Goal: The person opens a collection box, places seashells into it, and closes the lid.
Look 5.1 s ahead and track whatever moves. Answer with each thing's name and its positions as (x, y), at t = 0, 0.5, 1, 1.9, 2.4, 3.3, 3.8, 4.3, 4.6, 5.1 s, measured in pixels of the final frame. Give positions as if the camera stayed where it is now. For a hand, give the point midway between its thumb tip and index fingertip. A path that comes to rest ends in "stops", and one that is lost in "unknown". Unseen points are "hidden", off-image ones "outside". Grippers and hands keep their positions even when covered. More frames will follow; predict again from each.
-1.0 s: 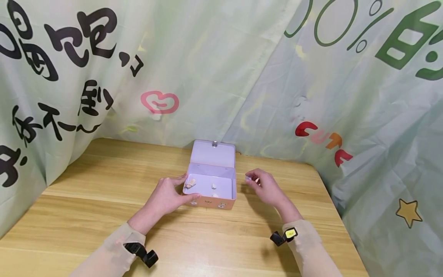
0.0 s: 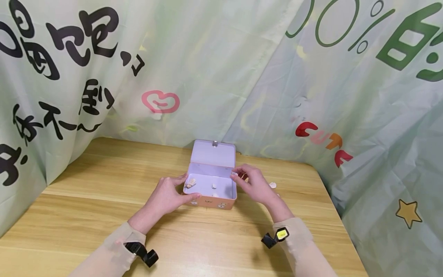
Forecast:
small gray seashell: (234, 174) (223, 175) (212, 177) (208, 194) stops
right hand: (234, 176) (224, 177) (213, 179) (208, 181) (218, 177) (254, 176) (261, 180) (261, 183) (262, 183) (265, 178)

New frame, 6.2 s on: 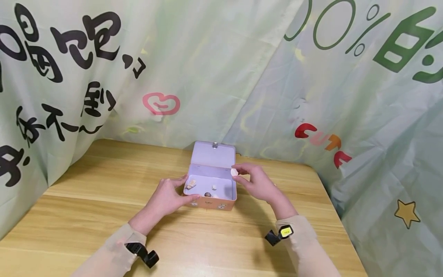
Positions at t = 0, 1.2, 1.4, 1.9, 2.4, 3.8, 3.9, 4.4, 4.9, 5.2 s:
cream seashell: (234, 172) (210, 179) (209, 179) (207, 185) stops
right hand: (235, 174) (211, 181) (211, 182) (211, 181) (217, 177) (273, 180) (273, 181) (273, 185) stops

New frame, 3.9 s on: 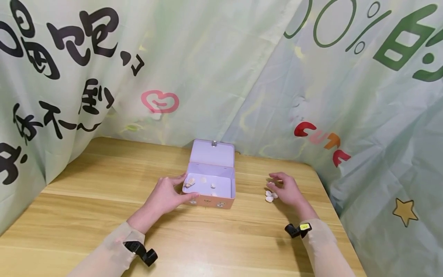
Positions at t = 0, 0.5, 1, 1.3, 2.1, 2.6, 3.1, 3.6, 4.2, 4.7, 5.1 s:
white seashell: hidden (271, 185) (271, 184) (271, 185) (271, 184) (270, 177) (252, 171) (230, 171) (214, 172) (211, 173) (209, 176)
right hand: (273, 180) (272, 184) (274, 184) (274, 186) (273, 185) (272, 177) (253, 172) (231, 173) (215, 175) (211, 178) (210, 180)

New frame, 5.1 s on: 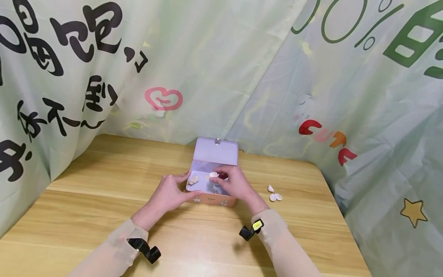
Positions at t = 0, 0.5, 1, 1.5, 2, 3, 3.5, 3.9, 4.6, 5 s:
white seashell: (213, 175) (217, 186) stops
white seashell: (271, 189) (271, 189) (271, 189) (271, 189) (271, 189) (271, 186) (265, 174) (253, 170) (228, 170) (219, 173)
right hand: (214, 178) (228, 174) (255, 175) (271, 183) (272, 190) (273, 188) (266, 174) (254, 171) (228, 173) (219, 176)

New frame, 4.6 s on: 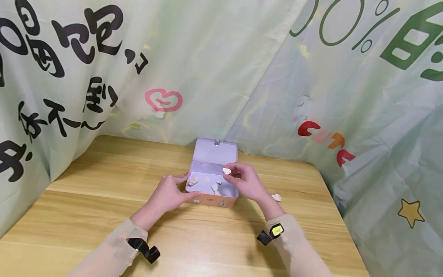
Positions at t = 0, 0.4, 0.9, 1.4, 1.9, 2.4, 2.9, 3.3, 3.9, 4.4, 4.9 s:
white seashell: (227, 171) (218, 174) (213, 176) (206, 184) stops
white seashell: (274, 197) (274, 197) (274, 197) (274, 197) (274, 197) (274, 197) (274, 197) (273, 198) (274, 193) (264, 183) (248, 177)
right hand: (227, 174) (218, 177) (213, 180) (213, 180) (220, 177) (246, 176) (270, 185) (273, 197) (273, 194) (263, 187) (246, 180)

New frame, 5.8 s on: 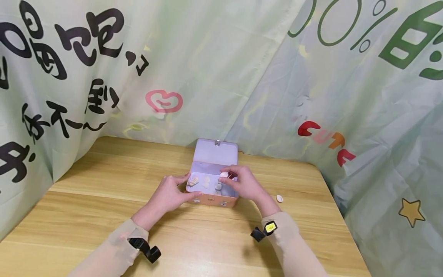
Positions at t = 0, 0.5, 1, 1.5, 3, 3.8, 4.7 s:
white seashell: (224, 175) (216, 175) hidden hidden (205, 190) stops
white seashell: (280, 199) (280, 199) (280, 199) (280, 199) (280, 199) (281, 194) (263, 173)
right hand: (222, 177) (214, 178) (214, 180) (223, 176) (282, 199) (282, 195) (263, 174)

